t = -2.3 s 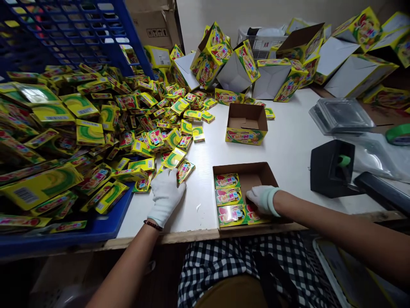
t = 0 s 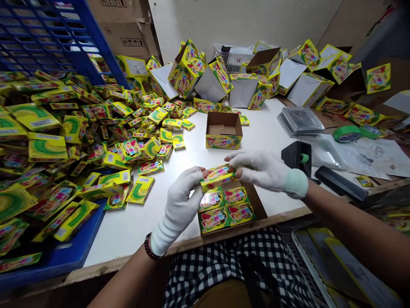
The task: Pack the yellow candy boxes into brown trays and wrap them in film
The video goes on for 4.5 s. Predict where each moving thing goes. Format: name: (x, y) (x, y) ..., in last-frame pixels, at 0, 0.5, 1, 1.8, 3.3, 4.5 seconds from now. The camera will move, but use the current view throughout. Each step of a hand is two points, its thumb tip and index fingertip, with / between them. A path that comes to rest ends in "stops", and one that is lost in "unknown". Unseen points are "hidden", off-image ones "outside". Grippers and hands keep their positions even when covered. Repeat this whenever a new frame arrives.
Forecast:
yellow candy box: (217, 177) (232, 179) (225, 183) hidden (229, 185) (229, 185)
stack of yellow candy boxes: hidden hidden hidden hidden (165, 206) (154, 227)
left hand: (205, 186)/(209, 174) (227, 198)/(223, 194) (220, 201)/(221, 193) (215, 203)/(218, 202) (110, 197)/(111, 186) (149, 221)/(152, 209)
right hand: (232, 173)/(228, 169) (239, 175)/(234, 171) (229, 179)/(226, 177) (228, 182)/(224, 178) (174, 203)/(163, 195) (166, 228)/(157, 221)

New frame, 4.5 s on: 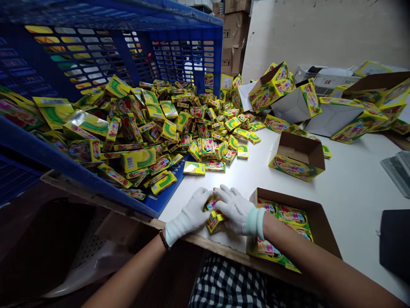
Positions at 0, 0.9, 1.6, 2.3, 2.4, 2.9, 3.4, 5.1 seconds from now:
stack of yellow candy boxes: (214, 215) (216, 204) (215, 206) (278, 244) (270, 241) (271, 243) (276, 243) (276, 243)
stack of yellow candy boxes: hidden hidden hidden hidden hidden hidden (260, 166) (236, 158)
yellow candy box: (215, 166) (215, 166) (215, 166) (215, 166) (215, 166) (226, 167) hidden hidden
left hand: (210, 207)/(214, 198) (199, 180)/(201, 170) (202, 183)/(213, 184) (253, 219)/(258, 209) (269, 238)/(255, 213) (226, 173)/(223, 162) (229, 154)/(221, 147) (211, 146)/(208, 140)
right hand: (223, 222)/(217, 210) (222, 212)/(219, 199) (216, 223)/(211, 194) (277, 236)/(274, 241) (276, 236)/(270, 234) (274, 236)/(269, 227) (268, 169)/(265, 165) (236, 162)/(235, 156)

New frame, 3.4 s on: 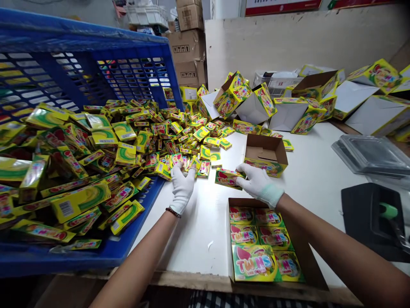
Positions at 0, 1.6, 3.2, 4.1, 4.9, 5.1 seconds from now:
stack of yellow candy boxes: (229, 178) (207, 172) (211, 182) (217, 176) (245, 231) (243, 232)
left hand: (197, 170)/(189, 165) (180, 164)/(176, 158) (205, 175)/(203, 168) unknown
right hand: (237, 180)/(234, 175) (207, 176)/(207, 170) (216, 190)/(211, 175) (220, 187)/(214, 169) (239, 234)/(237, 229) (239, 236)/(239, 227)

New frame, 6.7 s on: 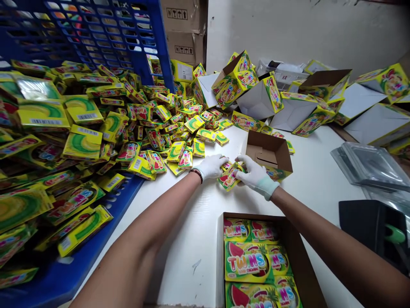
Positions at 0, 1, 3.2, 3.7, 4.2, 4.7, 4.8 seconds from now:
stack of yellow candy boxes: (230, 176) (222, 178) (232, 187) (239, 190) (240, 187) (245, 179) (263, 176)
left hand: (222, 171)/(229, 164) (193, 165)/(177, 149) unknown
right hand: (235, 175)/(234, 163) (227, 174)/(227, 168) (239, 196)/(237, 172) (245, 201)/(240, 179) (244, 206)/(244, 171) (246, 189)/(245, 171) (266, 181)/(258, 172)

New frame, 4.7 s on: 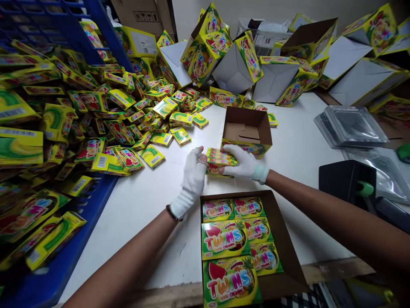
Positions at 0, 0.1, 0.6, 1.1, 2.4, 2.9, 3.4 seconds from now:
stack of yellow candy boxes: (220, 161) (235, 155) (237, 220) (235, 223) hidden (215, 205) (215, 205)
left hand: (205, 158)/(206, 151) (220, 201)/(221, 197) (240, 285)/(246, 263) (239, 287)/(240, 261) unknown
right hand: (222, 171)/(222, 152) (236, 160)/(231, 152) (241, 223)/(231, 204) (241, 224)/(230, 203) unknown

